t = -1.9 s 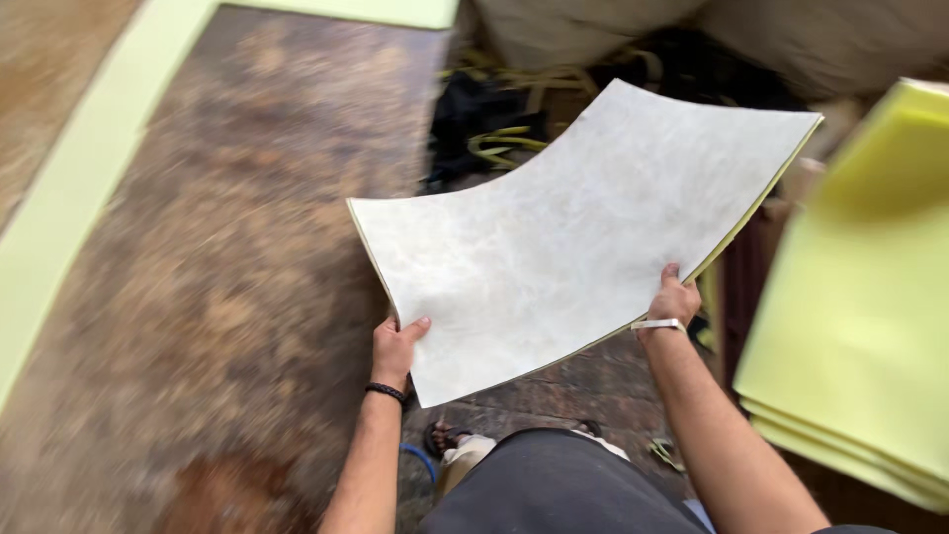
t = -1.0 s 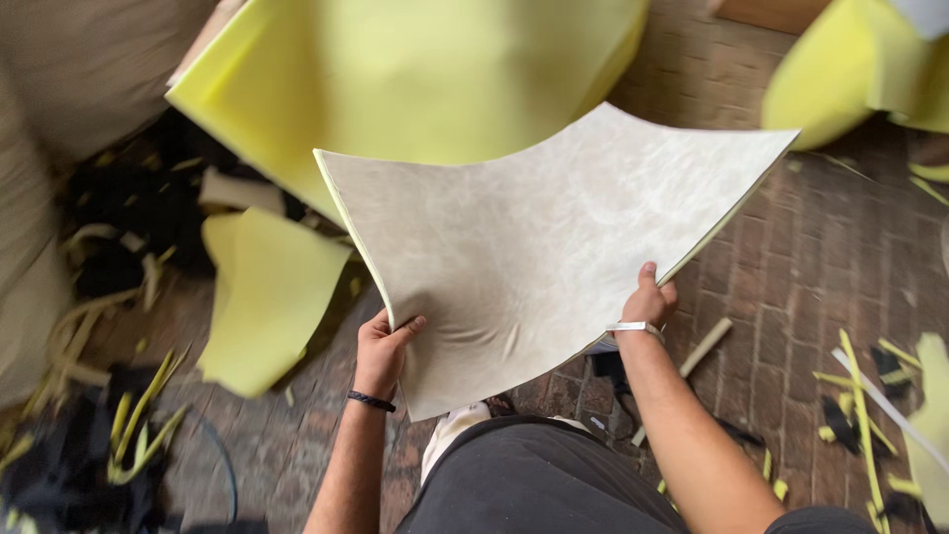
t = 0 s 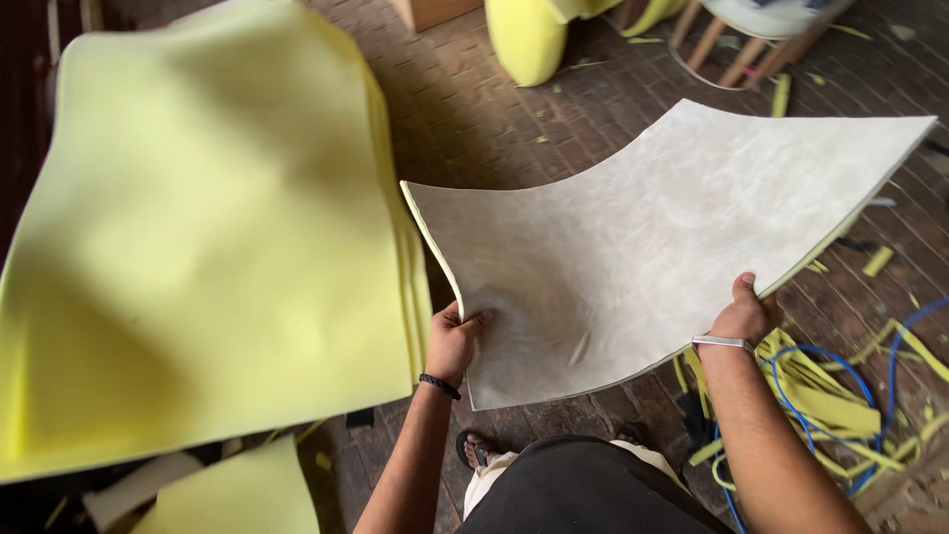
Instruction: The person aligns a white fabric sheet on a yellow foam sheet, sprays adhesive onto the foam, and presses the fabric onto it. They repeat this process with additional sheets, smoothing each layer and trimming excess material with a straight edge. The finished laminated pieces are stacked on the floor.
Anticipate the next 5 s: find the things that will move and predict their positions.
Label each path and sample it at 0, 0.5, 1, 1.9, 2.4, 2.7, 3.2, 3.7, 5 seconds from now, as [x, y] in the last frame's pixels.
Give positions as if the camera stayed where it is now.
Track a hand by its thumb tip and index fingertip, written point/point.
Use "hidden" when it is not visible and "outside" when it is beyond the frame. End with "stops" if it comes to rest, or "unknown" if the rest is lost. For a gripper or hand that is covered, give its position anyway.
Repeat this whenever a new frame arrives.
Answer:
white fabric-laminated foam sheet: [638, 252] outside outside outside hidden hidden hidden hidden hidden
large yellow foam sheet: [200, 245] [200, 245] [200, 245] [200, 245] [200, 245] [200, 245] [200, 245] [125, 312] outside
left hand: [487, 314]/[491, 306] [820, 283]/[820, 280] outside [701, 312]/[693, 311] [420, 467]/[416, 457] [302, 519]/[301, 506] outside/[244, 525] [250, 511]/[253, 508] outside/[4, 526]
right hand: [746, 271]/[751, 275] outside outside outside [526, 326]/[521, 326] [389, 381]/[387, 379] [343, 368]/[345, 367] [333, 355]/[360, 344] [187, 284]/[180, 307]

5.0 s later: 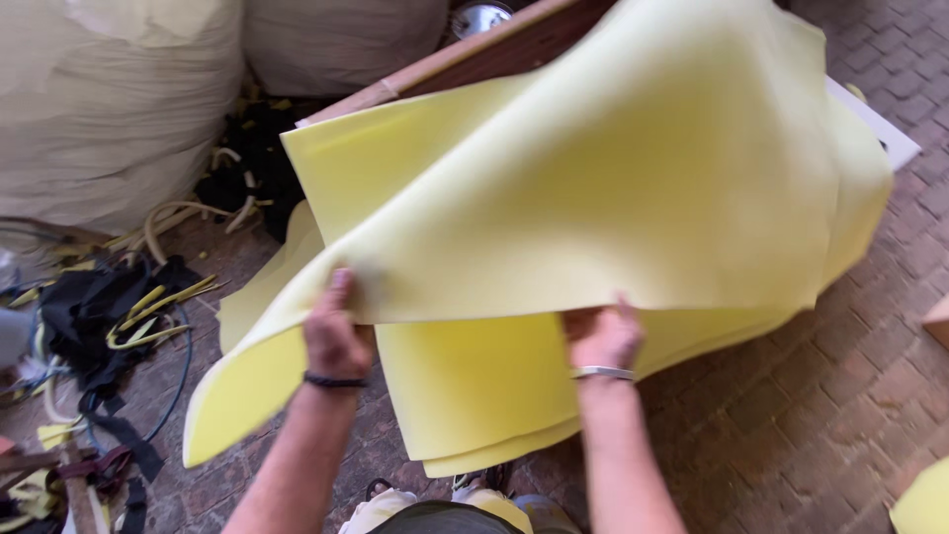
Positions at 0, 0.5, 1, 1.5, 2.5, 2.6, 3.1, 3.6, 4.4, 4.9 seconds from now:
large yellow foam sheet: [608, 200] [278, 259] outside hidden outside outside outside outside outside outside
left hand: [335, 277]/[347, 265] outside outside unknown
right hand: [612, 291]/[583, 273] [538, 256]/[535, 247] [46, 318]/[40, 313] outside outside outside outside outside outside outside

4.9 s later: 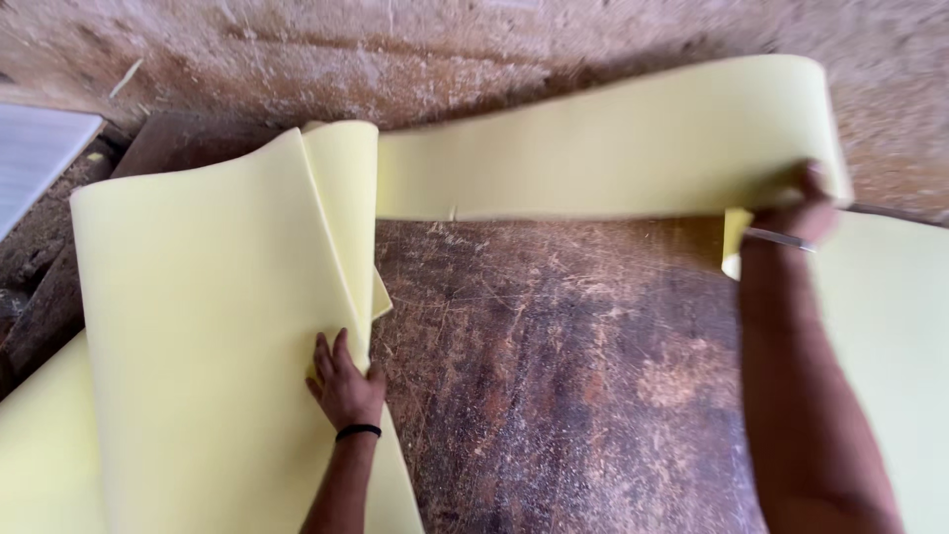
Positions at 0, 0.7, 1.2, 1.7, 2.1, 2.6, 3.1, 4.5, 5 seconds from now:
large yellow foam sheet: [208, 356] outside outside outside outside outside outside [472, 519] [461, 464]
L-shaped yellow foam offcut: [727, 141] outside outside outside outside outside outside hidden hidden
left hand: [377, 365]/[338, 329] outside/[630, 519] outside outside outside outside outside outside [215, 533]/[186, 511]
right hand: [812, 166]/[804, 153] outside outside outside outside outside outside [708, 503]/[770, 478] outside/[418, 511]

